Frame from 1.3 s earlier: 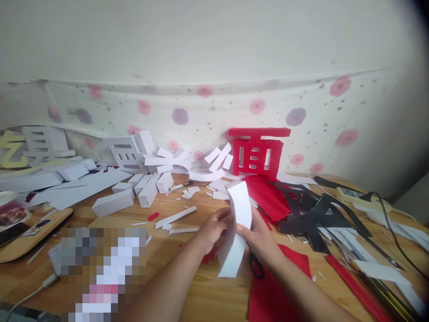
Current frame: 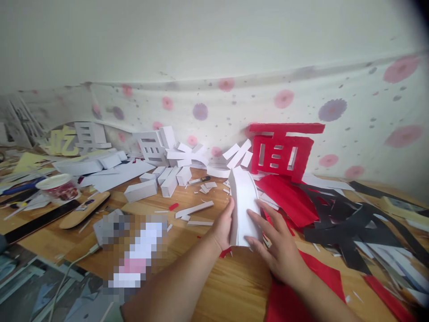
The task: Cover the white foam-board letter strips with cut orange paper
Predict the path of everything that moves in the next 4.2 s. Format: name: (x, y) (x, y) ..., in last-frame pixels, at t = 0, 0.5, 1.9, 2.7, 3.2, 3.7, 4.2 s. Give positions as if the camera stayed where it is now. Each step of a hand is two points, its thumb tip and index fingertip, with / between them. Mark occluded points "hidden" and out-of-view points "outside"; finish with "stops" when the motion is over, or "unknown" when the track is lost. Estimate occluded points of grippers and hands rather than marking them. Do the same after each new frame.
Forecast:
curved white foam-board letter stroke: (244, 207) (244, 209) (250, 229) (248, 238) (249, 240) stops
left hand: (234, 197)/(257, 207) (242, 203)/(248, 199) (241, 204)/(241, 194) (242, 205)/(238, 196) (242, 205)/(236, 195) (239, 201)/(235, 199) (238, 201)/(233, 200)
right hand: (250, 236)/(248, 212) (253, 229)/(257, 202) (253, 233)/(252, 202) (257, 221)/(253, 206) (258, 225)/(250, 207) (253, 226)/(249, 209) (255, 228)/(247, 210)

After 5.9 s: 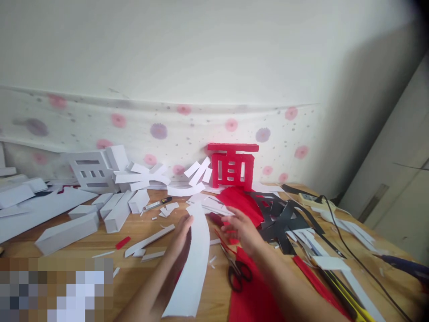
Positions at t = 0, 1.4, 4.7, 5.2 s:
curved white foam-board letter stroke: (195, 259) (207, 243) (202, 256) (201, 254)
red 3D Chinese character: (232, 165) (232, 168) (182, 163) (242, 159)
left hand: (195, 215)/(196, 218) (202, 225)/(203, 221) (197, 220)/(196, 221) (200, 220)/(197, 220)
right hand: (226, 215)/(226, 207) (247, 175)/(249, 169) (202, 174)/(207, 170) (258, 170)/(262, 165)

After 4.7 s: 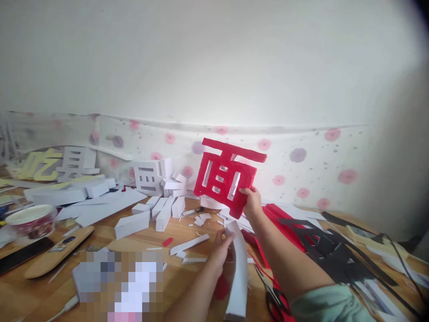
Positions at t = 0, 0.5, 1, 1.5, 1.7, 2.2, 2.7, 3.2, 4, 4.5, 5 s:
curved white foam-board letter stroke: (239, 270) (239, 267) (240, 264) (240, 262) (242, 268) (250, 278) (251, 279) (253, 274) (254, 267) stops
red 3D Chinese character: (227, 177) (281, 179) (273, 182) (272, 184) stops
left hand: (234, 232)/(231, 234) (238, 233)/(233, 233) (237, 232)/(233, 231) (237, 232)/(233, 230) (240, 233)/(235, 232) (244, 236)/(239, 234) (244, 236)/(238, 233) (243, 235)/(240, 232) (252, 244)/(246, 252) (249, 242)/(243, 252) (249, 241)/(242, 252)
right hand: (241, 188)/(245, 185) (297, 192)/(301, 187) (291, 186)/(289, 186) (297, 189)/(297, 189) (303, 193)/(303, 193) (257, 249)/(250, 232) (256, 252)/(249, 240) (258, 250)/(252, 241) (264, 246)/(258, 244) stops

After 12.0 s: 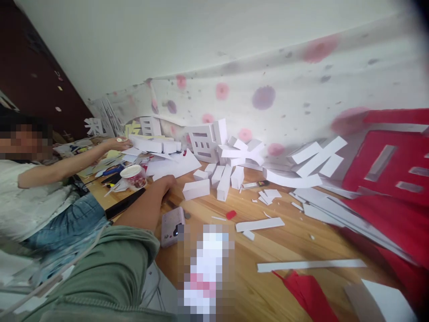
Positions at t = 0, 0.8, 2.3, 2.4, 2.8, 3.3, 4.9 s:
large white sheet: (176, 165) (172, 159) hidden (164, 159) hidden hidden hidden

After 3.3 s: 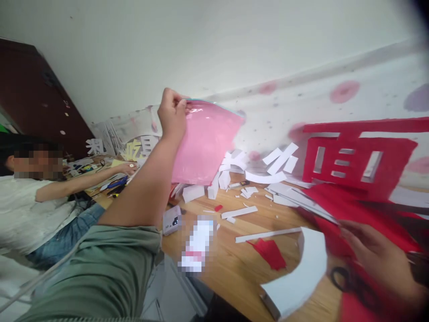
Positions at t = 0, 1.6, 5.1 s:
stack of red, blue and pink sheets: (204, 143) hidden (180, 175)
stack of orange, yellow, red and green sheets: hidden (175, 166) (267, 201)
left hand: (188, 93)/(182, 101) (158, 151)/(155, 152) unknown

